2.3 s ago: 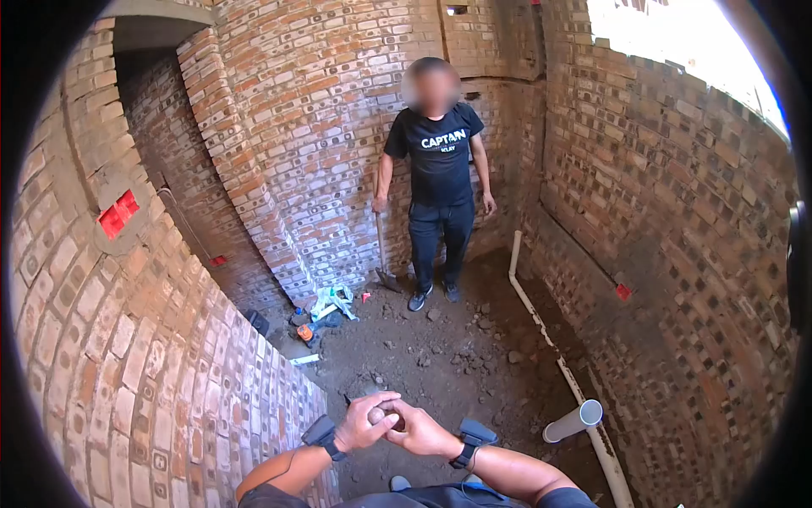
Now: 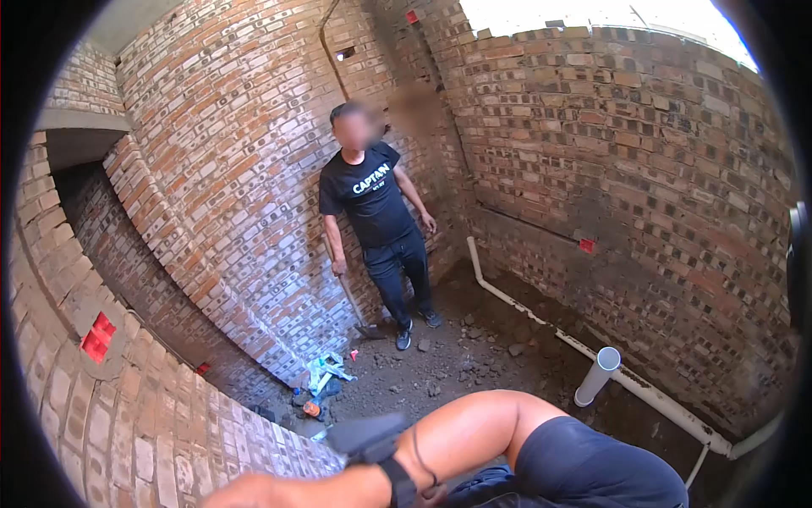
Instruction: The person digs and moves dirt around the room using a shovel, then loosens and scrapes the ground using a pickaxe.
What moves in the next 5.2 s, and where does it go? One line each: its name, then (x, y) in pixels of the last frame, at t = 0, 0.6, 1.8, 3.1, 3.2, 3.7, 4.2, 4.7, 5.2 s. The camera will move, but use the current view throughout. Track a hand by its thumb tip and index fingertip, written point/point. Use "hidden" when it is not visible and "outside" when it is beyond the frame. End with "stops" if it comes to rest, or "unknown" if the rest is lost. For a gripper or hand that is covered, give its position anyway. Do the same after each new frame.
shovel with orange wooden handle: hidden (391, 447) (417, 499) (416, 488) (409, 481) (404, 457) (383, 436) (361, 402) (386, 406)
left hand: (441, 484)/(435, 483) (456, 438)/(449, 429) (450, 505)/(445, 506) (444, 503)/(442, 505) (436, 495)/(433, 496) (423, 467)/(420, 470) (398, 447)/(397, 448) (372, 409)/(370, 409) (397, 410)/(396, 411)
right hand: outside (435, 441)/(425, 423) outside outside outside outside (431, 492)/(438, 493) (399, 464)/(409, 467) (439, 449)/(444, 448)

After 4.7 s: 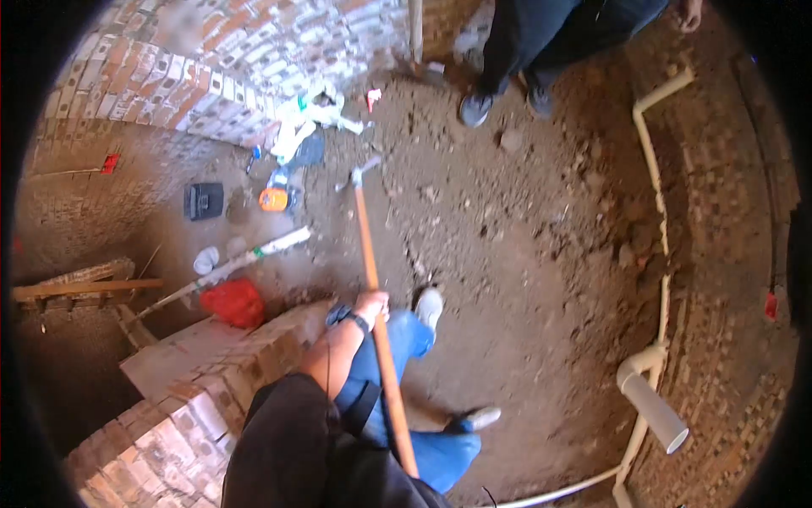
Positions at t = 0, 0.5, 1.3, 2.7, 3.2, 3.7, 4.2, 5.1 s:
shovel with orange wooden handle: (372, 279) (422, 302) (492, 465) outside outside outside outside outside
left hand: (389, 292)/(386, 297) (436, 300)/(433, 304) (489, 456)/(486, 461) outside outside outside outside outside
right hand: (431, 501)/(440, 491) (489, 468)/(496, 472) outside outside outside outside outside outside

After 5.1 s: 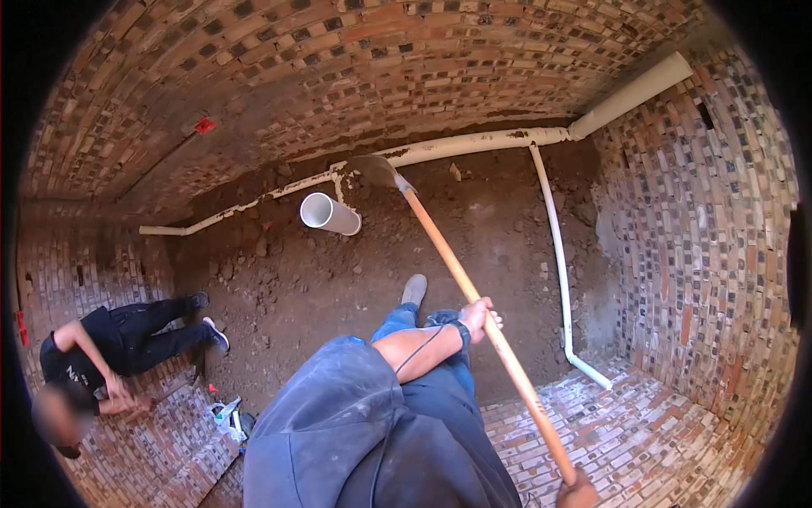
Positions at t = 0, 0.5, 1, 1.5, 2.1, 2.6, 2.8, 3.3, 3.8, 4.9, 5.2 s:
shovel with orange wooden handle: (464, 284) (531, 275) (624, 158) (611, 95) (526, 48) (571, 66) (558, 67) (559, 67) (634, 106) (610, 147) (592, 191)
left hand: (492, 300)/(491, 302) (554, 270)/(559, 283) (472, 228)/(462, 237) (385, 271)/(383, 275) (337, 180)/(336, 186) (372, 195)/(370, 202) (357, 192)/(357, 198) (346, 174)/(348, 179) (389, 196)/(385, 200) (400, 304)/(399, 306) (395, 327)/(393, 325)
right hand: (569, 477)/(573, 469) (704, 479)/(712, 461) (743, 198)/(741, 200) (714, 100)/(714, 103) (653, 15)/(653, 22) (682, 46)/(683, 56) (684, 50)/(684, 57) (683, 52)/(683, 55) (729, 132)/(729, 124) (729, 147)/(727, 135) (731, 175)/(730, 171)

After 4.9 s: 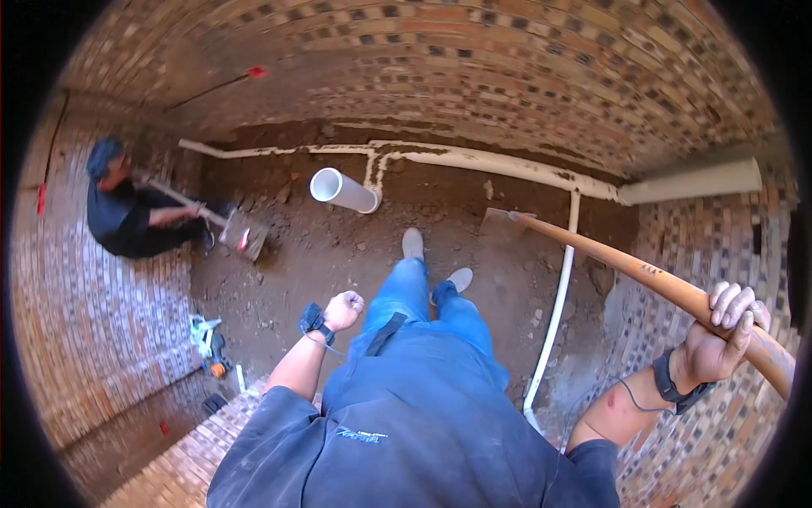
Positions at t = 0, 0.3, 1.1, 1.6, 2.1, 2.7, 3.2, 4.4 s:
shovel with orange wooden handle: (594, 249) (548, 289) (415, 404) (409, 452) (385, 439) (338, 385) (390, 295) (299, 279)
left hand: (359, 302)/(359, 303) (347, 320)/(348, 317) (315, 379)/(317, 380) (323, 408)/(325, 409) (310, 397)/(312, 397) (249, 360)/(250, 364) (217, 306)/(220, 306) (234, 125)/(231, 127)
right hand: (746, 321)/(752, 306) (726, 359)/(728, 354) (513, 505)/(515, 503) outside outside (391, 497)/(393, 492) (469, 311)/(465, 305) (274, 336)/(286, 337)

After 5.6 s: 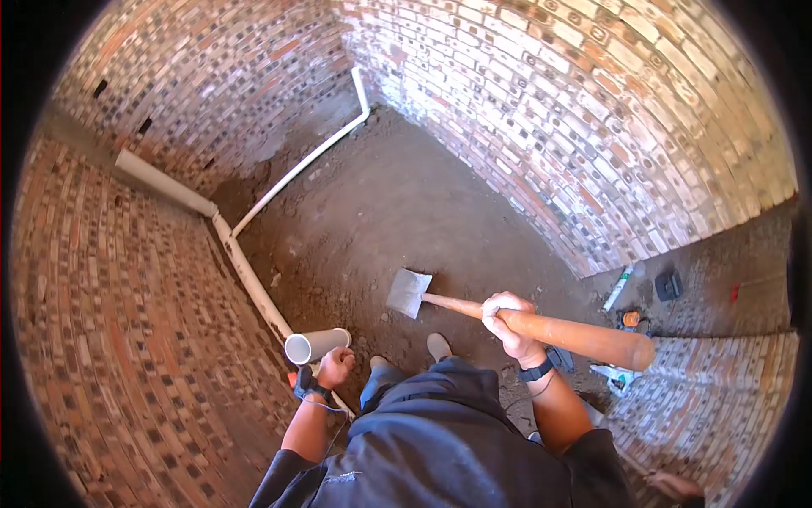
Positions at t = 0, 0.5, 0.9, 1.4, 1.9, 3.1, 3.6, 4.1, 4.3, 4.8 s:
shovel with orange wooden handle: (476, 310) (420, 355) (415, 404) (427, 416) (391, 396) (341, 406) (338, 402) (337, 395) (342, 396) (347, 401)
left hand: (351, 354)/(352, 354) (292, 356)/(288, 353) (341, 370)/(343, 362) (336, 356)/(337, 352) (343, 376)/(344, 369) (323, 381)/(323, 377) stops
right hand: (488, 318)/(491, 313) (433, 368)/(436, 363) (416, 427)/(420, 424) (418, 438)/(425, 434) (411, 426)/(412, 422) (362, 411)/(369, 410) (361, 407)/(367, 404) (357, 397)/(364, 393) (363, 398)/(369, 394) (366, 405)/(375, 400)

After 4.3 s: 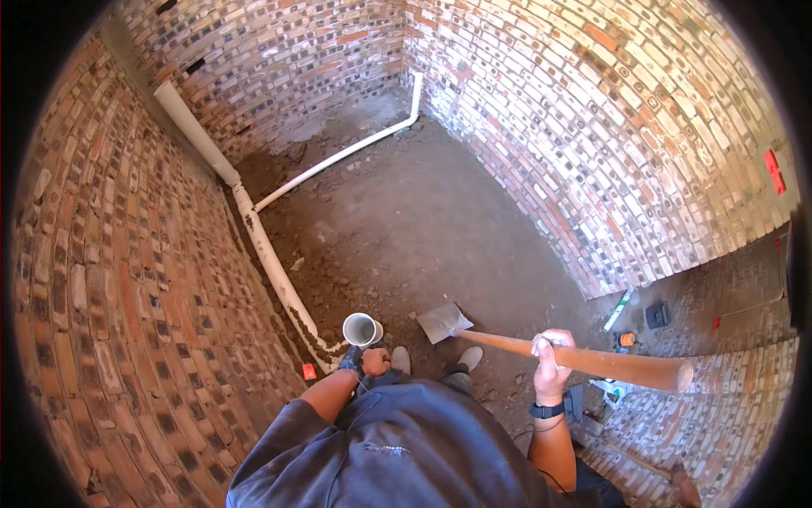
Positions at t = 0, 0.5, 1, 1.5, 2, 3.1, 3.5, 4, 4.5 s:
shovel with orange wooden handle: (514, 345) (520, 349) (514, 349) (519, 342) (566, 359) (694, 359) (690, 339) (692, 348) (685, 367)
left hand: (388, 362)/(387, 356) (390, 360)/(388, 355) (390, 360)/(389, 355) (339, 351)/(336, 343) (420, 355)/(419, 351) (533, 286)/(530, 283) (572, 262)/(569, 262) (614, 269)/(614, 271) (636, 338)/(636, 346)
right hand: (544, 340)/(546, 337) (546, 346)/(551, 342) (547, 348)/(551, 343) (545, 343)/(549, 340) (565, 373)/(572, 368) (707, 381)/(704, 386) (692, 347)/(691, 355) (693, 353)/(691, 361) (688, 365)/(682, 373)

